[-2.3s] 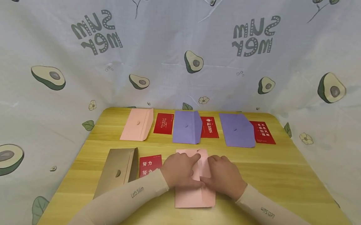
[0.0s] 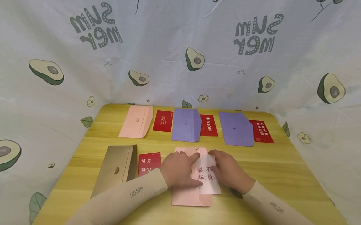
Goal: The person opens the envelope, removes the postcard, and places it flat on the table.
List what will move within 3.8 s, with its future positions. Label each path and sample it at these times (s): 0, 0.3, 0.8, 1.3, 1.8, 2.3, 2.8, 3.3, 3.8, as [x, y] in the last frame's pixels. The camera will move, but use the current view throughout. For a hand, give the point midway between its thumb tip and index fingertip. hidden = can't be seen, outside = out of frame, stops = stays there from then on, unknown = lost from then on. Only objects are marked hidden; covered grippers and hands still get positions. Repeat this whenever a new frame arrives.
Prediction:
white postcard with red characters: [208, 175] [211, 175] [218, 178] [227, 176] [222, 173] stops
left hand: [208, 170] [207, 171] [207, 171] [204, 172] [202, 174] stops
right hand: [217, 162] [220, 162] [230, 164] [239, 164] [233, 162] stops

